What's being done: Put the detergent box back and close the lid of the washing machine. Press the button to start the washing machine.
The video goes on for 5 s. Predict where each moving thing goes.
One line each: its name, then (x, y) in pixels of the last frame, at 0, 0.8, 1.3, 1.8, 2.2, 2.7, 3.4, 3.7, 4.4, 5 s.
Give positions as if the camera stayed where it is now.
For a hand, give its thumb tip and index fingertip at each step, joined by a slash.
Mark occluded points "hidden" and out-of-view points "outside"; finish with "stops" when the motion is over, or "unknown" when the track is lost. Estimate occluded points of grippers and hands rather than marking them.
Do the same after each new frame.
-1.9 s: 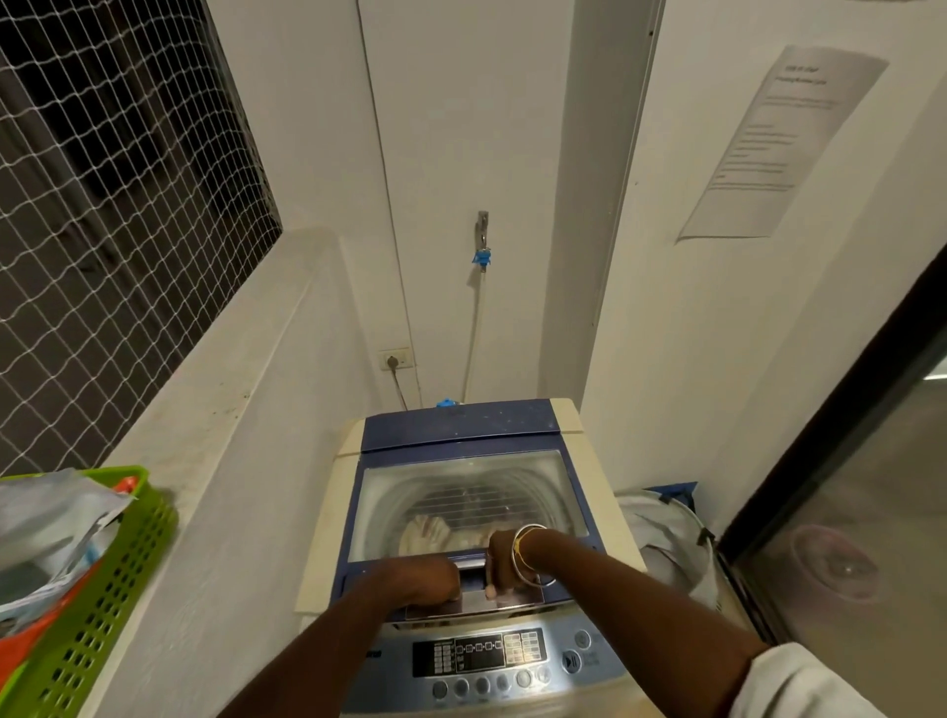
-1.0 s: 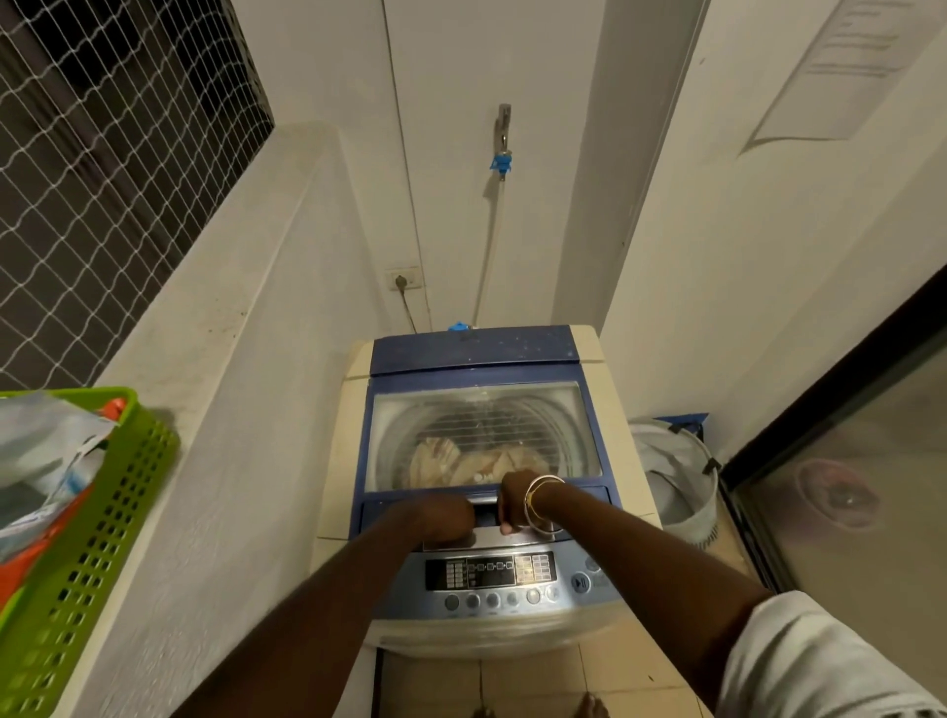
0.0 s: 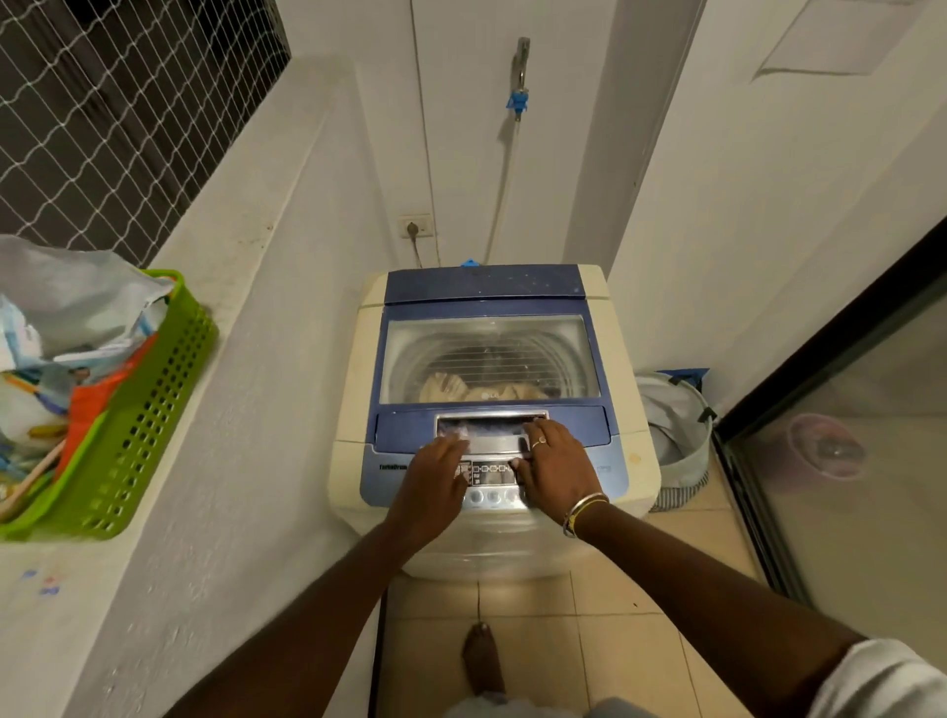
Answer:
left hand: (464, 477)/(465, 444) (510, 583)/(493, 525) (482, 593)/(471, 536) (484, 585)/(470, 529) (491, 578)/(474, 522) (496, 569)/(480, 513) (501, 566)/(484, 511) (504, 561)/(487, 506) (505, 542)/(487, 490) (506, 552)/(489, 501)
right hand: (517, 462)/(528, 432) (554, 585)/(577, 513) (516, 591)/(546, 522) (508, 587)/(538, 520) (510, 583)/(537, 516) (517, 576)/(543, 511) (520, 576)/(546, 511) (522, 570)/(548, 506) (554, 534)/(581, 475) (558, 513)/(585, 481)

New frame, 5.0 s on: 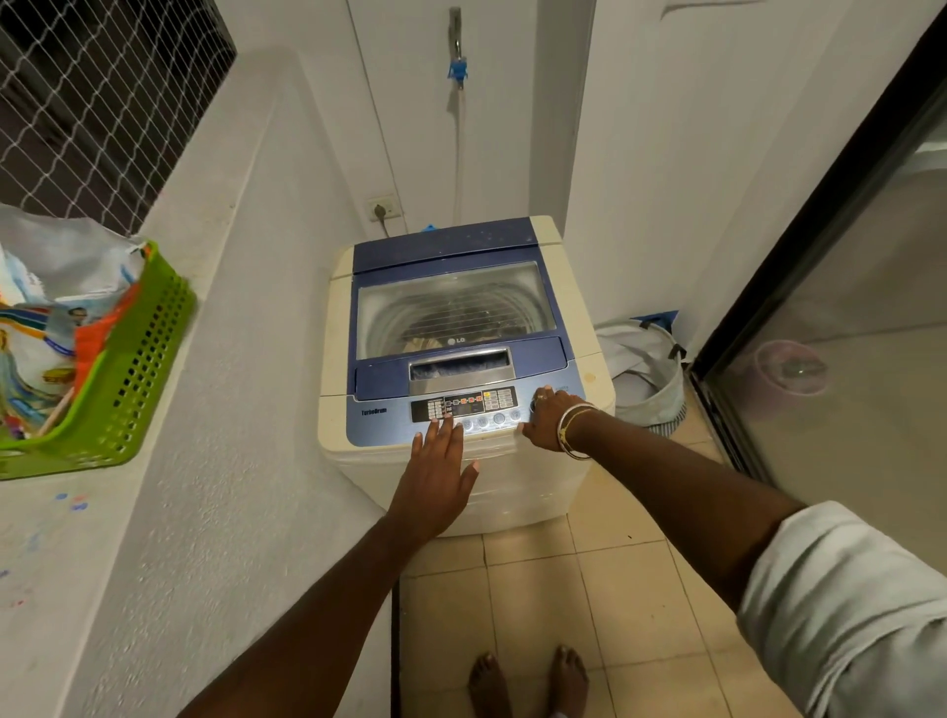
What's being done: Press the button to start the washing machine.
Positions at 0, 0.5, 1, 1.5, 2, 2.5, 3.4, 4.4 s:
left hand: (474, 460)/(457, 422) (469, 472)/(449, 432) (467, 491)/(446, 453) (463, 496)/(441, 458) (463, 499)/(441, 460) (459, 497)/(438, 458) (432, 493)/(411, 457) (429, 489)/(412, 454)
right hand: (520, 426)/(545, 401) (504, 470)/(525, 418) (479, 497)/(502, 435) (468, 498)/(492, 442) (471, 501)/(492, 446) (469, 504)/(489, 450) (428, 491)/(438, 435) (424, 501)/(441, 441)

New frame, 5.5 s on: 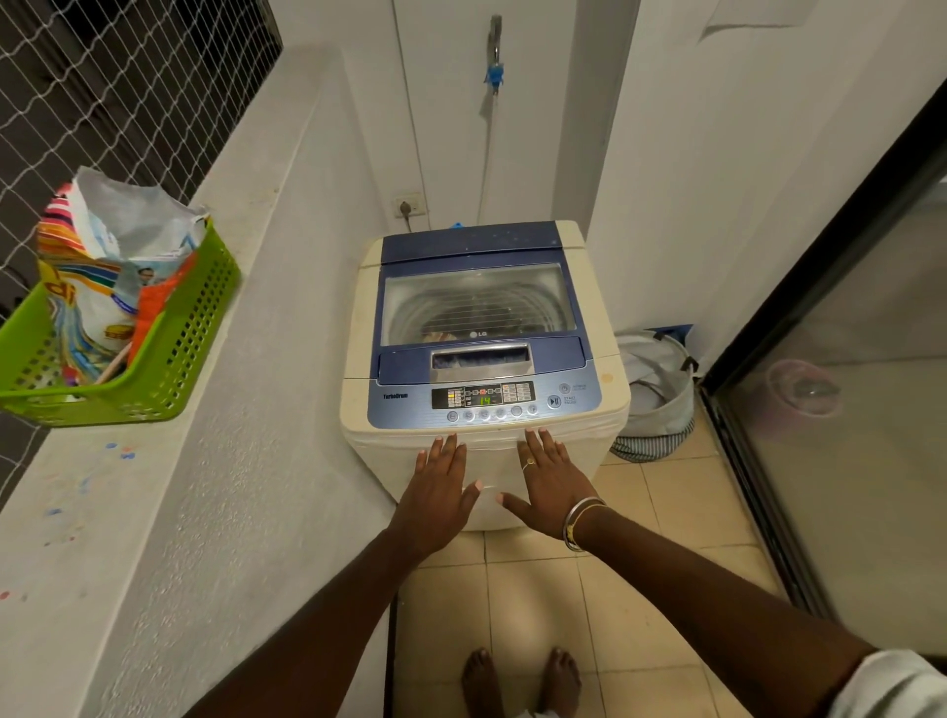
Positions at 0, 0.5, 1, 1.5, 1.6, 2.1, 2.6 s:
left hand: (480, 478)/(462, 440) (490, 474)/(469, 438) (488, 476)/(471, 437) (490, 474)/(472, 436) (491, 473)/(473, 433) (489, 467)/(472, 428) (487, 456)/(471, 419)
right hand: (497, 490)/(522, 435) (494, 486)/(521, 434) (493, 486)/(520, 435) (498, 485)/(523, 434) (499, 484)/(523, 432) (514, 459)/(539, 412) (525, 447)/(548, 404)

